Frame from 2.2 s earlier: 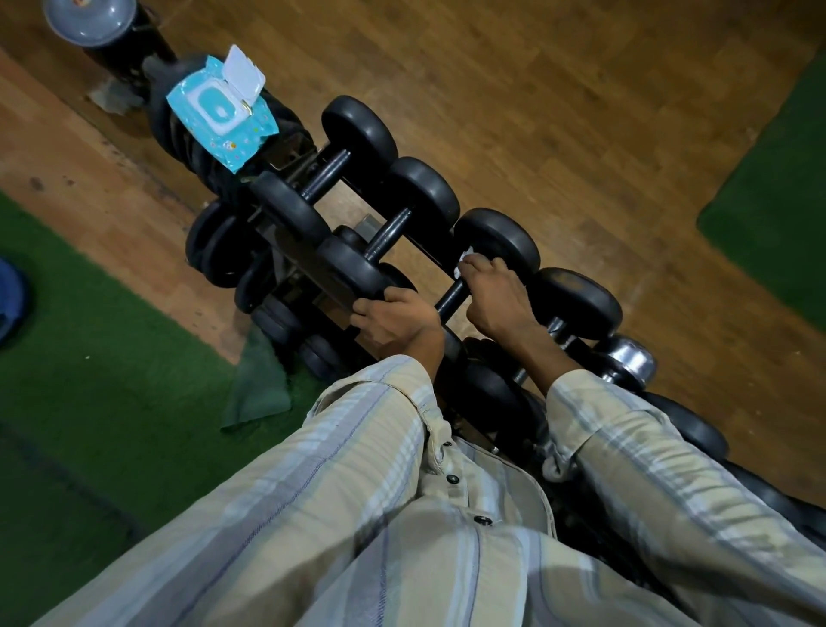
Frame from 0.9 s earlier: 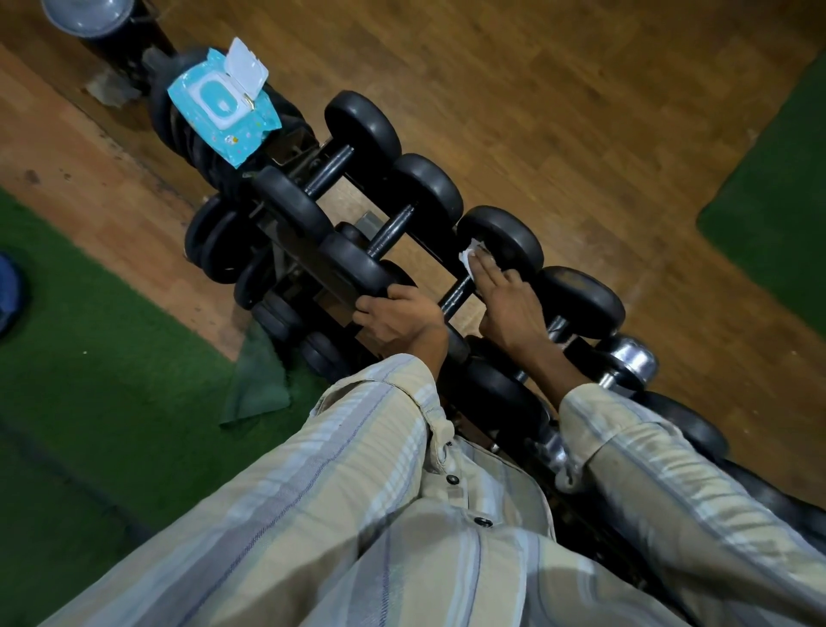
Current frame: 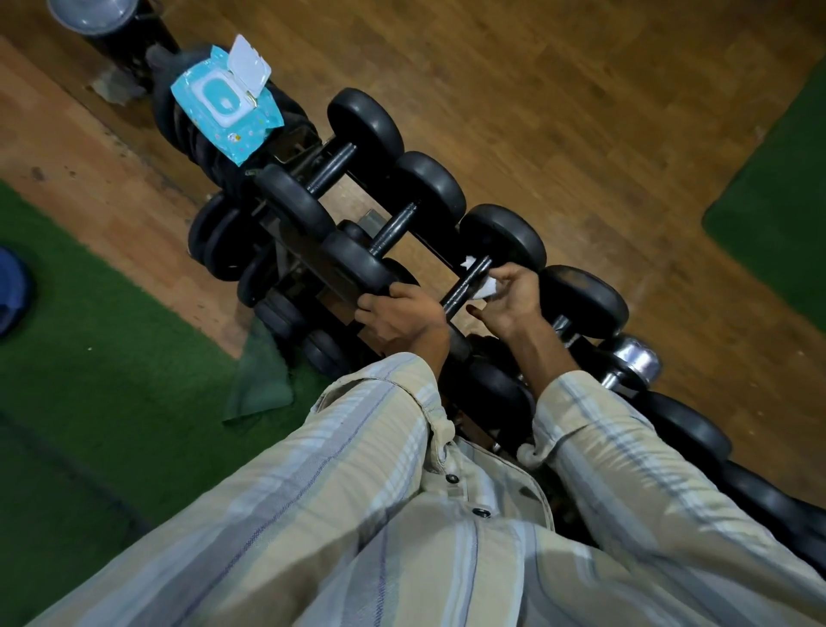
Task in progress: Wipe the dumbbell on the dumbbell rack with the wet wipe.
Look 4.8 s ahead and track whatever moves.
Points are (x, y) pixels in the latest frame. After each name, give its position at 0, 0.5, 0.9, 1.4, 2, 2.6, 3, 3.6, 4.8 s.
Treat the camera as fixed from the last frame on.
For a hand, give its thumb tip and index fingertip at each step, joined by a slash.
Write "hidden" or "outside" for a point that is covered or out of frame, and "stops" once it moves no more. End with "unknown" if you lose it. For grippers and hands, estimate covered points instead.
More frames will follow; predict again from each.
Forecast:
white wet wipe: (481, 281) (448, 296) (465, 320) (485, 271) (481, 318) (552, 368) (553, 369) hidden hidden
left hand: (390, 288)/(376, 299) (390, 289)/(377, 300) (390, 291)/(377, 300) (391, 291)/(378, 301) (392, 291)/(379, 300) (488, 361)/(477, 355) (553, 427)/(510, 388) (554, 431)/(518, 404) (520, 408)/(525, 407)
right hand: (487, 275)/(479, 273) (469, 295)/(444, 290) (457, 326)/(451, 321) (474, 281)/(480, 271) (485, 317)/(483, 313) (547, 377)/(554, 373) (549, 374)/(541, 361) (553, 410)/(508, 382) (557, 361)/(550, 318)

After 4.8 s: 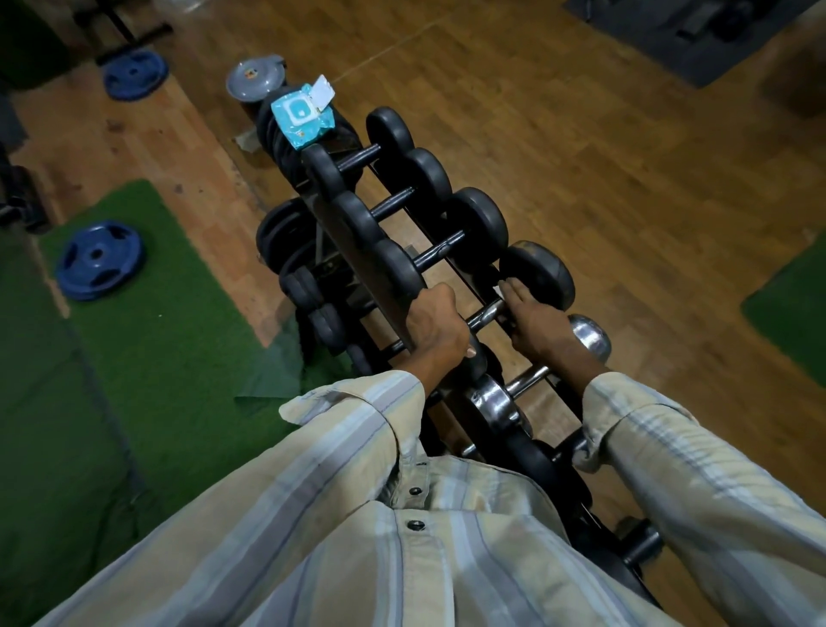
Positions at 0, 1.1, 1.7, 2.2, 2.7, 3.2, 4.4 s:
white wet wipe: hidden (505, 300) (487, 326) (486, 310) (495, 311) (485, 333) (520, 352)
left hand: (450, 328)/(450, 319) (448, 329)/(451, 321) (446, 325)/(453, 318) (457, 332)/(454, 319) (462, 341)/(452, 321) (462, 342)/(454, 324) (456, 375)/(455, 371)
right hand: (507, 323)/(502, 280) (508, 293)/(505, 292) (488, 335)/(489, 330) (484, 317)/(489, 318) (500, 314)/(502, 308) (478, 332)/(486, 328) (516, 366)/(526, 355)

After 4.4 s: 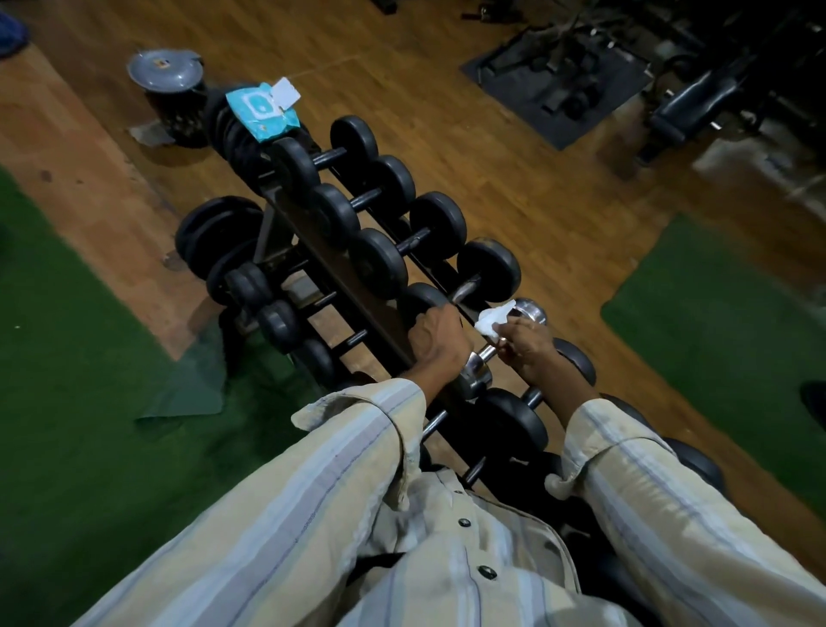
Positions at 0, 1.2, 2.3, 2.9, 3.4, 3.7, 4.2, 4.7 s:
white wet wipe: (494, 319) (506, 352) hidden hidden hidden (482, 339) (479, 354) (509, 347)
left hand: (451, 336)/(452, 332) (499, 389)/(491, 380) (490, 387)/(472, 350) (487, 376)/(480, 363) (489, 376)/(486, 368) (489, 374)/(480, 362) stops
right hand: (493, 330)/(497, 322) (510, 362)/(509, 348) (478, 356)/(469, 354) (489, 366)/(488, 364) (491, 373)/(488, 358) (504, 362)/(483, 349) (487, 371)/(480, 358) (499, 359)/(497, 350)

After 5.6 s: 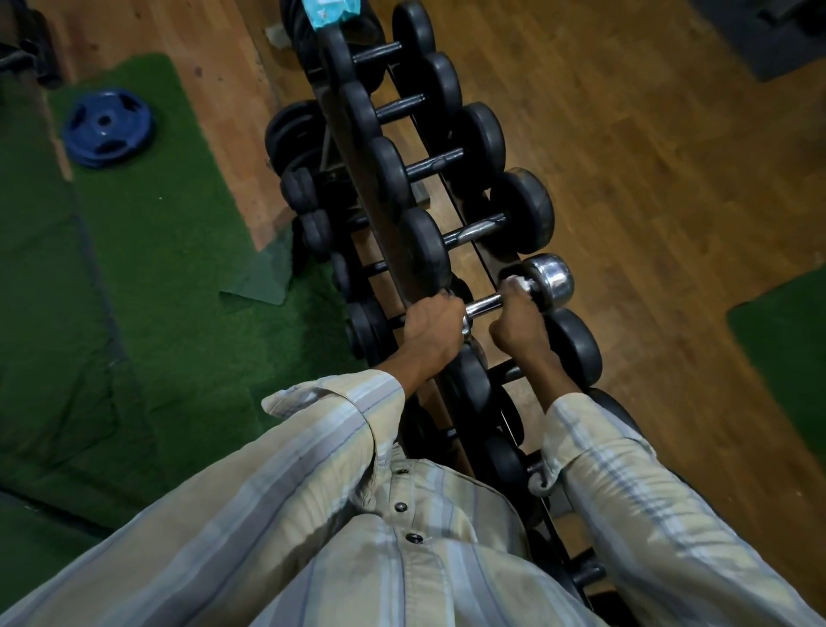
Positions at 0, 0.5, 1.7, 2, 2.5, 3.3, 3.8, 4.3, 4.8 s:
white wet wipe: (518, 282) (530, 282) (510, 304) (501, 285) (474, 326) (482, 334) (490, 356) (497, 378) (503, 387)
left hand: (452, 323)/(450, 310) (453, 321)/(451, 309) (451, 322)/(449, 308) (448, 323)/(446, 309) (455, 328)/(447, 302) (490, 421)/(468, 332) (483, 417)/(464, 343) (497, 421)/(466, 365) (492, 412)/(466, 354)
right hand: (504, 324)/(499, 296) (508, 309)/(520, 277) (495, 302)/(501, 293) (494, 312)/(494, 295) (469, 321)/(474, 318) (484, 340)/(482, 336) (495, 380)/(484, 376) (501, 391)/(505, 397) (499, 401)/(508, 397)

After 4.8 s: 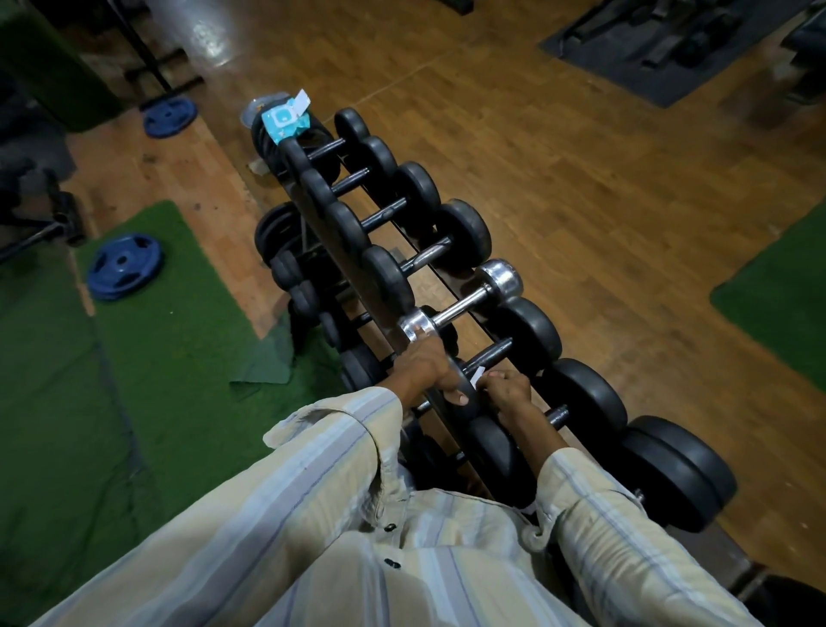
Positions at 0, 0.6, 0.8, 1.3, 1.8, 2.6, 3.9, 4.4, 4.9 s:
white wet wipe: (478, 376) (464, 364) (461, 364) (511, 359) (513, 345) hidden (476, 356) (499, 343) (501, 355)
right hand: (478, 391)/(483, 384) (484, 371)/(477, 366) (482, 376)/(473, 371) (507, 374)/(520, 364) (506, 353)/(515, 346) (479, 387)/(458, 362) (510, 403)/(472, 356) (519, 391)/(499, 347) (490, 380)/(490, 380)

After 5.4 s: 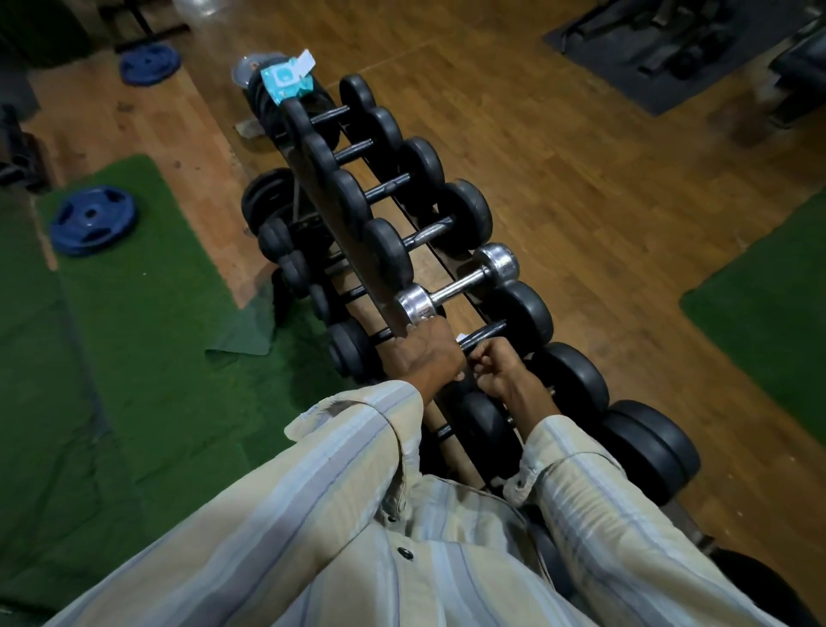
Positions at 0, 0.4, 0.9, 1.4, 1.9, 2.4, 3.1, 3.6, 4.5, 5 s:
white wet wipe: (462, 340) (476, 357) (495, 368) (492, 404) (494, 401) (518, 382) (501, 401) (508, 411) (525, 441) (518, 419)
left hand: (455, 374)/(440, 339) (448, 367)/(442, 342) (464, 368)/(463, 368) (478, 397)/(478, 393) (476, 388)/(475, 400) (489, 383)/(493, 394) (484, 383)/(488, 401) (505, 415)/(495, 409) (498, 425)/(489, 440) (504, 423)/(488, 434)
right hand: (477, 360)/(485, 355) (471, 364)/(478, 359) (495, 374)/(496, 375) (499, 418)/(500, 409) (503, 407)/(510, 417) (509, 398)/(522, 386) (514, 424)/(510, 400) (518, 420)/(509, 417) (532, 445)/(532, 429) (543, 429)/(528, 419)

